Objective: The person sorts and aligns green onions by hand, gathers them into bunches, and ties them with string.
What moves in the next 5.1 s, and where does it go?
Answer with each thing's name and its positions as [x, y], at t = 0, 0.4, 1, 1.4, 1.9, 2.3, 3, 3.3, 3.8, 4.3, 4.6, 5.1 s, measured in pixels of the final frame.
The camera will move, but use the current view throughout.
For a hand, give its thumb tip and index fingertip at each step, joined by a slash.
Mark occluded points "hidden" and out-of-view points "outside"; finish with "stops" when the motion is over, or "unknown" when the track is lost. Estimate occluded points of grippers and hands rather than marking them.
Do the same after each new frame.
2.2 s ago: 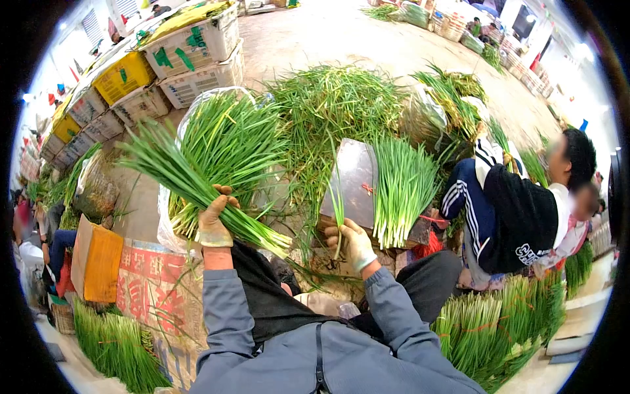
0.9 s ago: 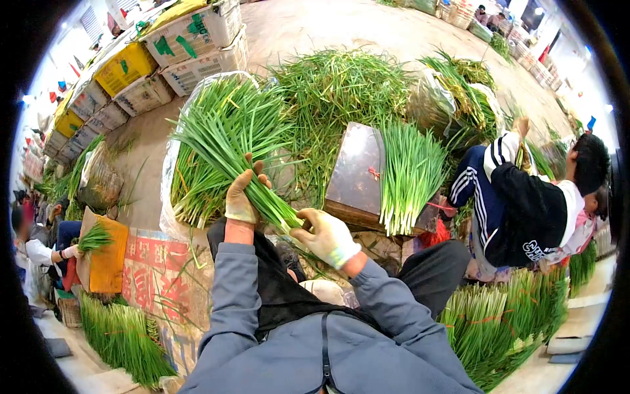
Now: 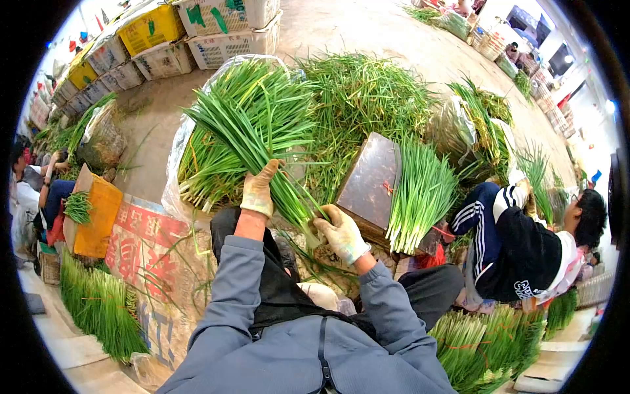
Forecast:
bunch of green onions: [251, 158] [247, 166] [237, 166] [222, 168] [231, 169] [237, 161] [243, 165] [249, 171] [246, 175] [250, 182] [244, 182] [232, 179]
left hand: [275, 163]/[272, 158] [262, 159]/[256, 156] [246, 157]/[240, 148] [220, 158]/[226, 151] [217, 158]/[223, 149] [247, 159]/[242, 146] [261, 164]/[261, 157] [265, 167]/[266, 164] [238, 160]/[245, 153] [230, 162]/[239, 149] [216, 162]/[225, 141] [212, 169]/[220, 143]
right hand: [314, 224]/[315, 220] [325, 225]/[327, 220] [307, 226]/[306, 223] [317, 267]/[314, 265] [356, 139]/[366, 128] [299, 204]/[300, 194] [302, 225]/[295, 210] [298, 223]/[293, 211] [370, 188]/[369, 182] [338, 221]/[337, 217] [361, 218]/[362, 214] [343, 148]/[351, 125]

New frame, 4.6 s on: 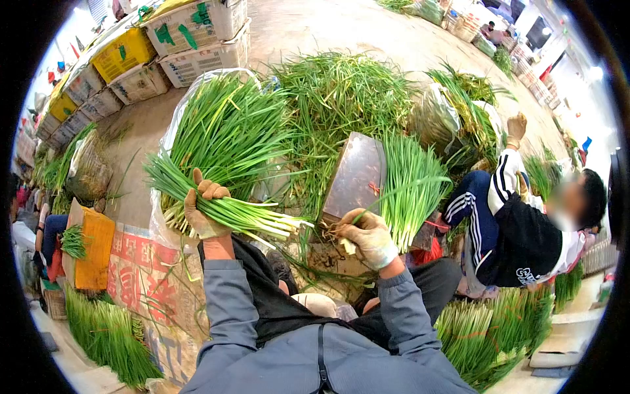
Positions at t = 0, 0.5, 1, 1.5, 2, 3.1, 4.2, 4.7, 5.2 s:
bunch of green onions: [222, 207] [207, 208] [206, 211] [212, 208] [223, 201] [206, 201] [213, 202] [222, 201] [220, 201]
left hand: [191, 191]/[197, 169] [186, 200]/[191, 173] [184, 202]/[189, 175] [197, 196]/[201, 167] [213, 191]/[218, 170] [200, 184]/[205, 187] [196, 186]/[205, 187] stops
right hand: [343, 230]/[344, 225] [315, 161]/[322, 134] [341, 216]/[339, 204] [291, 230]/[290, 229] [306, 207]/[309, 188] [344, 218]/[343, 218] [329, 227]/[330, 230] [299, 217]/[305, 202] [402, 165]/[392, 166]

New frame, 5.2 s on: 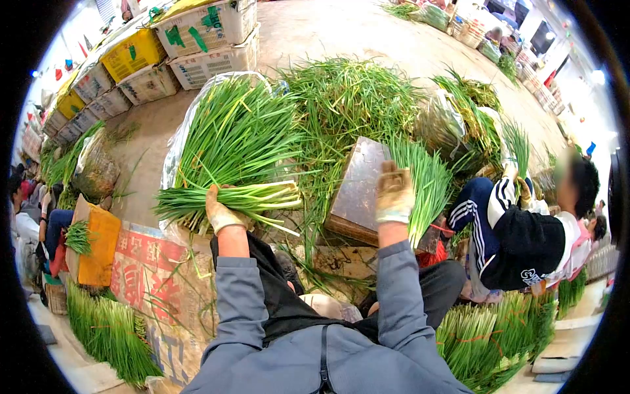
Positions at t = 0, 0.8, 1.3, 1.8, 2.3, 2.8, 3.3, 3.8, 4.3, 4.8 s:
bunch of green onions: [231, 200] [233, 200] [236, 204] [213, 200] [210, 205] [218, 205] [214, 212] [232, 208] [294, 162] [454, 178]
left hand: [210, 185]/[221, 186] [214, 183]/[225, 184] [215, 185]/[225, 188] [216, 189]/[221, 187] [209, 206]/[205, 180] [219, 215]/[213, 172] [205, 218]/[194, 174] [225, 216]/[225, 169] [314, 204]/[320, 171] [383, 221]/[371, 203]
right hand: [409, 168]/[400, 168] [294, 220]/[295, 207] [317, 203]/[314, 192] [308, 233]/[316, 228] [341, 229]/[348, 230] [297, 236]/[297, 227] [353, 275]/[351, 270] [308, 242]/[307, 237] [311, 250]/[323, 213] [429, 216]/[445, 209]

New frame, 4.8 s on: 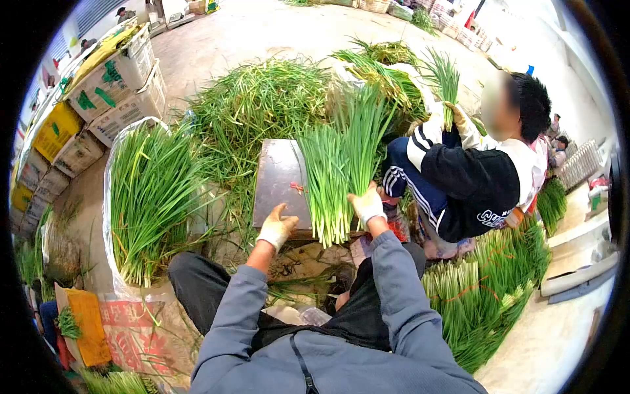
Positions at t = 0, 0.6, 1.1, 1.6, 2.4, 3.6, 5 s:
bunch of green onions: [364, 148] [336, 170] [337, 171] [341, 173] [344, 186] [334, 187] [331, 184]
red string: [297, 187] [297, 187] [297, 187] [297, 187] [348, 218] [315, 212] [310, 207]
left hand: [297, 219]/[283, 204] [338, 193]/[305, 187] [350, 199]/[307, 184] [346, 206]/[311, 182] [338, 221]/[309, 192] [291, 204]/[289, 204] [307, 206]/[307, 202]
right hand: [348, 196]/[366, 183] [330, 209]/[342, 201] [330, 217]/[341, 209] [338, 232]/[344, 225] [367, 215]/[363, 216] [324, 214]/[327, 214] [311, 206]/[316, 209]

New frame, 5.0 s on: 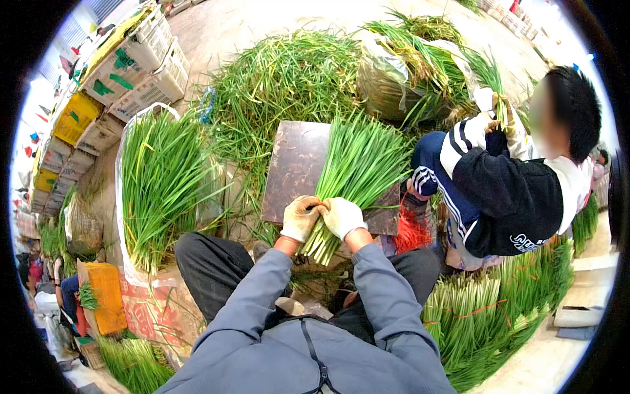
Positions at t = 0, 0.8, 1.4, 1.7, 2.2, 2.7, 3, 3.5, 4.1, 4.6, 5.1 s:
bunch of green onions: [346, 182] [345, 171] [336, 165] [314, 178] [312, 179] [304, 174] [305, 182] [322, 88] [363, 205] [374, 126] [332, 177]
red string: [322, 205] [321, 202] [320, 200] [311, 199] [309, 199] [291, 201] [294, 206] [303, 198] [289, 186] [281, 179] [306, 192]
left hand: [317, 206]/[317, 201] [324, 197]/[324, 197] [318, 214]/[296, 196] [308, 209]/[311, 204] [261, 207]/[262, 205] [306, 231]/[272, 203] [301, 239]/[295, 211] [305, 233]/[271, 167] [307, 203]/[311, 187] [302, 217]/[292, 189] [257, 182]/[243, 165]
right hand: [319, 208]/[326, 210] [327, 204]/[327, 199] [332, 195]/[327, 207] [331, 206]/[341, 201] [343, 196]/[339, 199] [320, 217]/[326, 210] [303, 211]/[303, 208] [297, 207]/[307, 170] [309, 214]/[314, 197] [303, 217]/[315, 194] [319, 215]/[322, 210]

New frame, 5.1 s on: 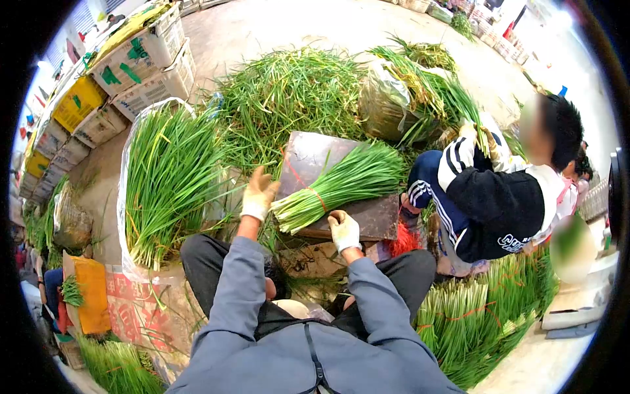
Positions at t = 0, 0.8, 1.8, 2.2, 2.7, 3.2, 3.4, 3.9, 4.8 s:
bunch of green onions: [340, 185] [340, 185] [340, 185] [340, 185] [348, 178] [344, 194] [349, 195] [350, 201] [346, 202]
red string: [318, 196] [318, 196] [318, 196] [318, 196] [310, 195] [321, 204] [324, 209] [320, 209] [303, 224]
left hand: [279, 183]/[263, 167] [269, 193]/[272, 192] [285, 230]/[284, 228] [269, 208]/[261, 200] [301, 221]/[295, 201] [303, 228]/[304, 210] [305, 233]/[305, 212] [306, 251]/[297, 227] [291, 250]/[273, 222]
right hand: [330, 218]/[333, 215] [294, 228]/[295, 232] [303, 129]/[294, 136] [315, 220]/[320, 218] [323, 205]/[327, 201] [338, 187]/[339, 183] [341, 198]/[343, 190] [320, 223]/[322, 218] [276, 359]/[272, 355]

